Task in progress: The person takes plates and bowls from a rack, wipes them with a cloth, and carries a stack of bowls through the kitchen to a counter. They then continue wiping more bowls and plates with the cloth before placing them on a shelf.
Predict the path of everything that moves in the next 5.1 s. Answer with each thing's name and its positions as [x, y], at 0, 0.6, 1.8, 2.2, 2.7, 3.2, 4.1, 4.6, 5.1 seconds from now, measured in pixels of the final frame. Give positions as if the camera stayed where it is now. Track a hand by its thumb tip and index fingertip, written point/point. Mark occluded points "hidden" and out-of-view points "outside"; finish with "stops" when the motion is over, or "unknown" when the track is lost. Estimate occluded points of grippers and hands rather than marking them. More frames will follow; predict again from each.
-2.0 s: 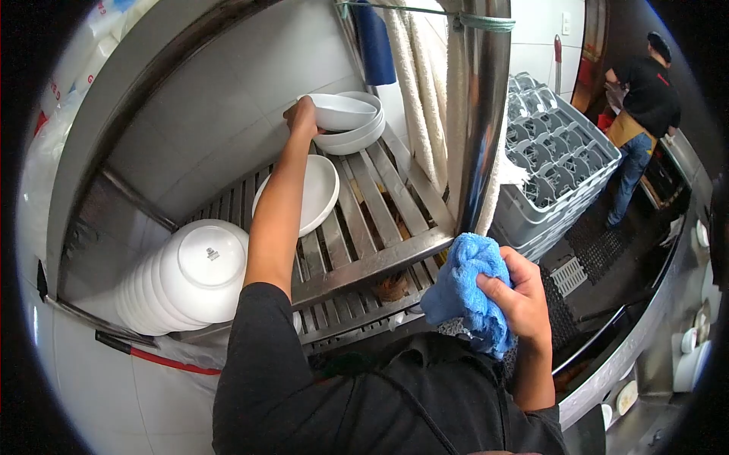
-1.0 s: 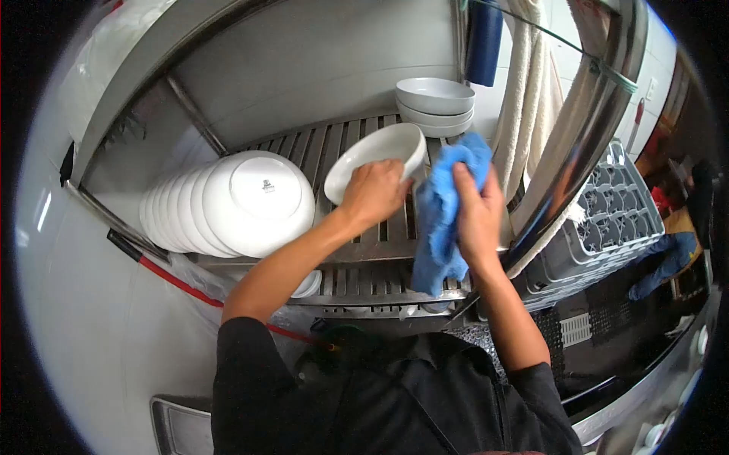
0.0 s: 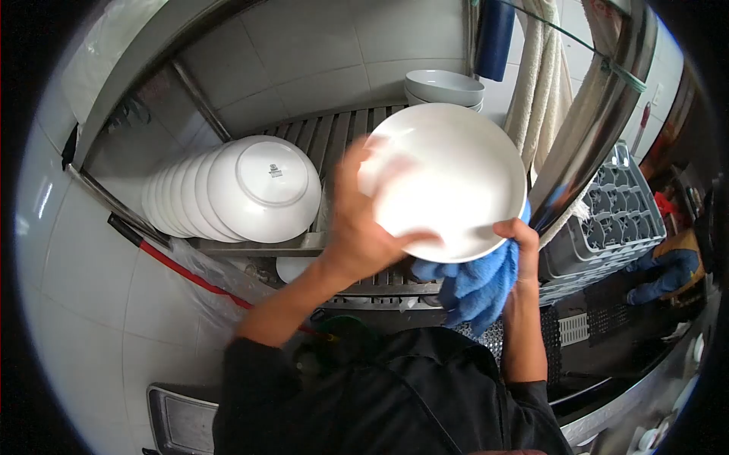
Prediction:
blue cloth: [478, 282] [494, 202] [634, 227] [619, 229] stops
wide off-white deep plate: [442, 182] [428, 246] [407, 188] [402, 180] [390, 183] [364, 217] stops
white bowl: [444, 86] [444, 86] [444, 86] [426, 83] [439, 83] [397, 162] [396, 172] [390, 203] [390, 203]
white bowl: [444, 102] [444, 102] [444, 102] [444, 102] [444, 102] [444, 102] [430, 95] [430, 87] [411, 148]
left hand: [446, 232]/[412, 160] [409, 224]/[416, 218] [351, 174]/[365, 177] [358, 177]/[359, 184] [365, 174]/[357, 181] [344, 146]/[358, 152] [371, 178]/[357, 159] [366, 162]/[352, 155] [342, 131]/[362, 138]
right hand: [501, 226]/[478, 207] [445, 193]/[461, 167] [656, 173]/[670, 158] [431, 91]/[431, 70] [434, 100]/[438, 91] [420, 193]/[423, 179] [423, 102]/[429, 87] [426, 111]/[426, 103] [422, 194]/[421, 187]

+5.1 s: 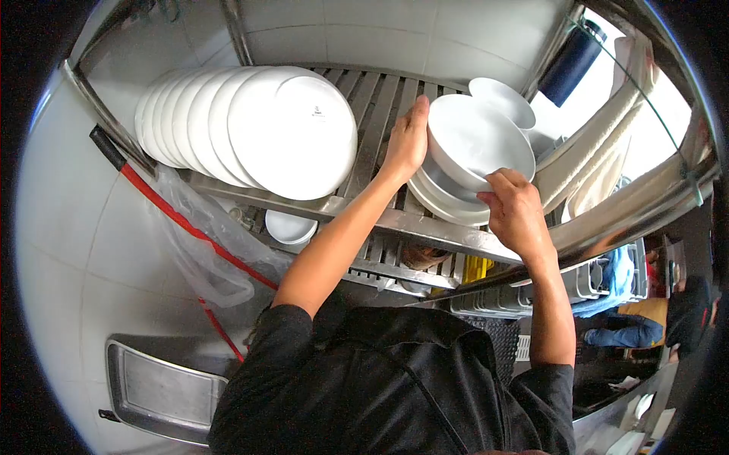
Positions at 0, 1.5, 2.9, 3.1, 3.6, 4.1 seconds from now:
wide off-white deep plate: [453, 214] [453, 214] [453, 214] [460, 206] [488, 250] [558, 403]
white bowl: [458, 197] [458, 197] [458, 197] [456, 196] [460, 224] [542, 378]
white bowl: [478, 142] [470, 153] [470, 153] [456, 184] [447, 205] [532, 360]
white bowl: [503, 104] [514, 73] [471, 145] [473, 143] [474, 161] [545, 306]
left hand: [420, 98]/[425, 111] [427, 69]/[429, 76] [428, 95]/[432, 92] [427, 92]/[423, 102] [417, 106]/[438, 124] [511, 283]/[514, 257]
right hand: [489, 197]/[491, 190] [525, 114]/[527, 98] [512, 183]/[527, 153] [538, 181]/[522, 170] [548, 204]/[524, 189] [607, 329]/[587, 302]

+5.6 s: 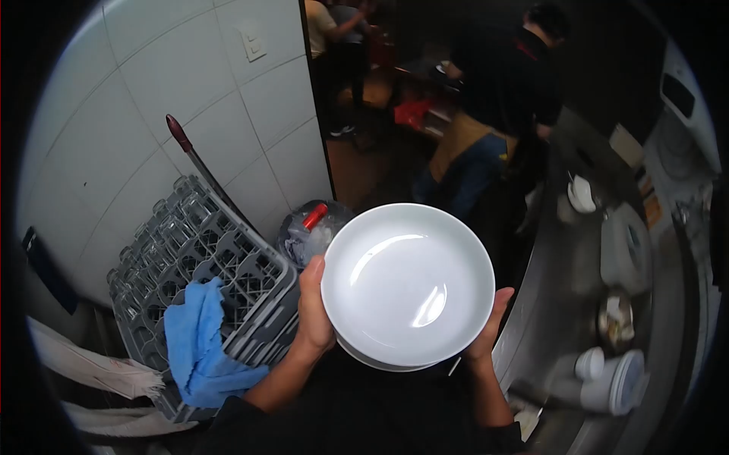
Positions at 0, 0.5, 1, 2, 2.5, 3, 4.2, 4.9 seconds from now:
wide off-white deep plate: [396, 366] [452, 221] [401, 109] [343, 52] [312, 44] [315, 38] [345, 28] [364, 19]
white bowl: hidden hidden hidden hidden hidden hidden [346, 27] [365, 18]
white bowl: hidden hidden hidden [342, 49] hidden hidden [347, 25] [365, 17]
white bowl: [408, 284] [441, 156] [394, 76] [328, 43] [305, 35] [313, 31] [350, 18] [369, 10]
left hand: [310, 260]/[351, 257] [377, 144]/[398, 147] [354, 71]/[367, 77] [307, 44]/[311, 48] [285, 36]/[292, 38] [295, 30]/[302, 33] [338, 15]/[343, 17] [359, 7]/[361, 10]
right hand: [511, 290]/[460, 271] [501, 146]/[467, 150] [433, 67]/[414, 74] [346, 33]/[335, 41] [324, 28]/[315, 35] [330, 26]/[323, 32] [363, 17]/[361, 21] [380, 8]/[380, 11]

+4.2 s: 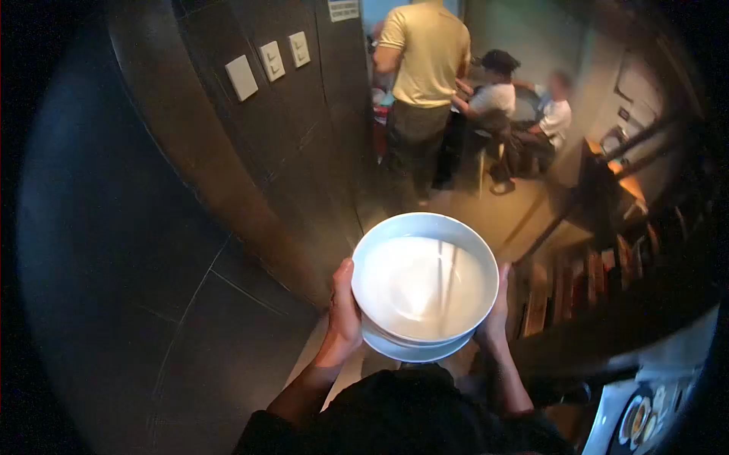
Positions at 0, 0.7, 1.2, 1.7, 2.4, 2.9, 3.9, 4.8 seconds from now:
wide off-white deep plate: [416, 351] [443, 163] [479, 134] [501, 123] [469, 92] [497, 94] [515, 95] [511, 108]
white bowl: [418, 344] [445, 160] [481, 132] [502, 122] hidden hidden [513, 94] hidden
white bowl: [420, 338] [446, 156] [483, 131] [503, 120] [499, 102] [496, 93] [513, 92] hidden
white bowl: [425, 276] [452, 125] [492, 112] [504, 103] [475, 80] [484, 80] [500, 79] [506, 96]
left hand: [344, 261]/[374, 263] [403, 106]/[413, 120] [460, 84]/[472, 96] [473, 89]/[478, 101] [447, 70]/[451, 78] [466, 70]/[467, 79] [488, 69]/[486, 75] [486, 84]/[486, 91]
right hand: [506, 267]/[471, 259] [506, 126]/[488, 127] [537, 122]/[523, 124] [539, 102]/[528, 105] [502, 77]/[492, 82] [501, 77]/[490, 80] [514, 74]/[504, 79] [529, 97]/[519, 99]

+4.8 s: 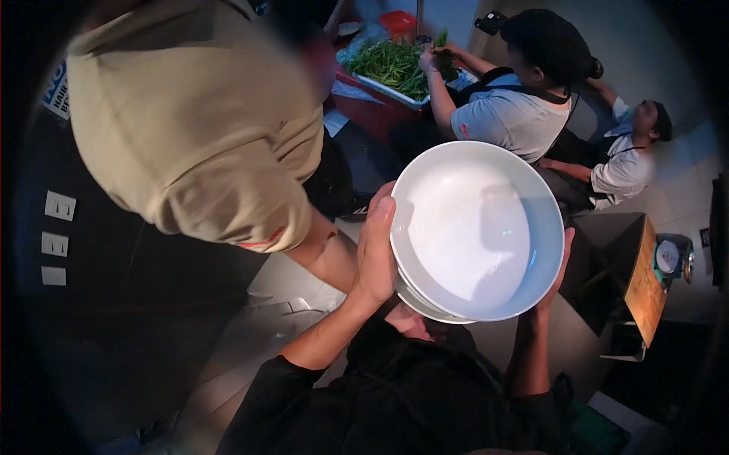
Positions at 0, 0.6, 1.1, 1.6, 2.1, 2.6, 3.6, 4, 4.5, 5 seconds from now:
wide off-white deep plate: [431, 312] [515, 302] [474, 245] [431, 174] [324, 87] [267, 47] [213, 28] [169, 52] [146, 70] [139, 77]
white bowl: hidden hidden hidden hidden hidden hidden [209, 24] [167, 49] [144, 68] [135, 76]
white bowl: hidden hidden hidden hidden hidden hidden [199, 15] [156, 43] [136, 62] [129, 70]
white bowl: [476, 230] [531, 221] [479, 153] [413, 93] [307, 39] [248, 21] [193, 21] [156, 47] [132, 68] [124, 76]
left hand: [382, 203]/[407, 194] [458, 216]/[477, 206] [397, 135]/[421, 137] [334, 87]/[354, 97] [247, 50]/[271, 54] [206, 36]/[224, 38] [170, 37]/[181, 38] [138, 61]/[147, 59] [118, 84]/[124, 83] [114, 87]/[119, 86]
right hand: [568, 242]/[540, 218] [598, 208]/[565, 195] [554, 138]/[520, 137] [474, 70]/[454, 76] [360, 14]/[344, 26] outside/[273, 6] [207, 2]/[203, 9] [171, 26]/[166, 37] [140, 52]/[137, 63] [130, 63]/[130, 73]

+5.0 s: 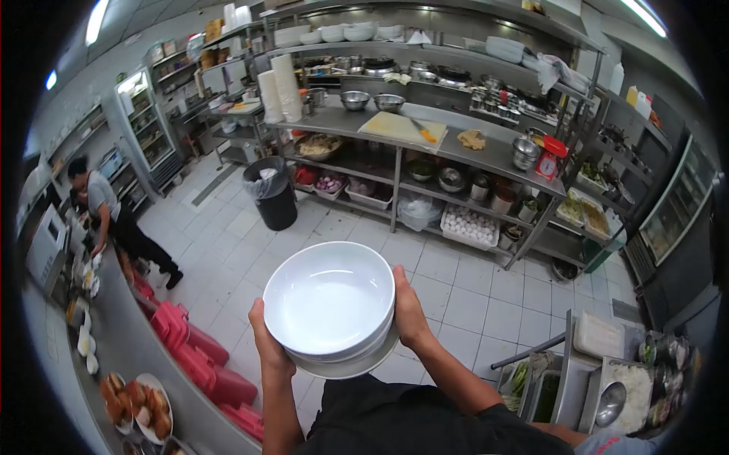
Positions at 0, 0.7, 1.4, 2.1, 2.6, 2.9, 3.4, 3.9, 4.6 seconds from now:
wide off-white deep plate: [347, 366] [422, 208] [453, 149] [461, 154] [478, 163] [478, 155] stops
white bowl: [342, 358] [425, 199] [455, 143] [464, 150] [479, 159] [480, 151] stops
white bowl: [337, 350] [427, 166] [457, 118] [466, 130] [482, 141] [480, 131] stops
white bowl: [329, 298] [434, 166] [461, 123] [474, 135] [485, 143] [485, 137] [485, 132] [472, 88] [456, 42]
left hand: [254, 301]/[287, 293] [398, 147]/[411, 161] [436, 111]/[444, 120] [456, 121]/[462, 131] [466, 132]/[471, 139] [467, 129]/[470, 136] [468, 127]/[465, 128] [453, 123]/[452, 125] [439, 121]/[438, 121]
right hand: [402, 267]/[371, 277] [475, 170]/[459, 172] [490, 126]/[480, 127] [498, 140]/[490, 143] [506, 147]/[499, 149] [502, 137]/[501, 141] [486, 138]/[486, 136] [480, 94]/[481, 89] [460, 42]/[462, 39]

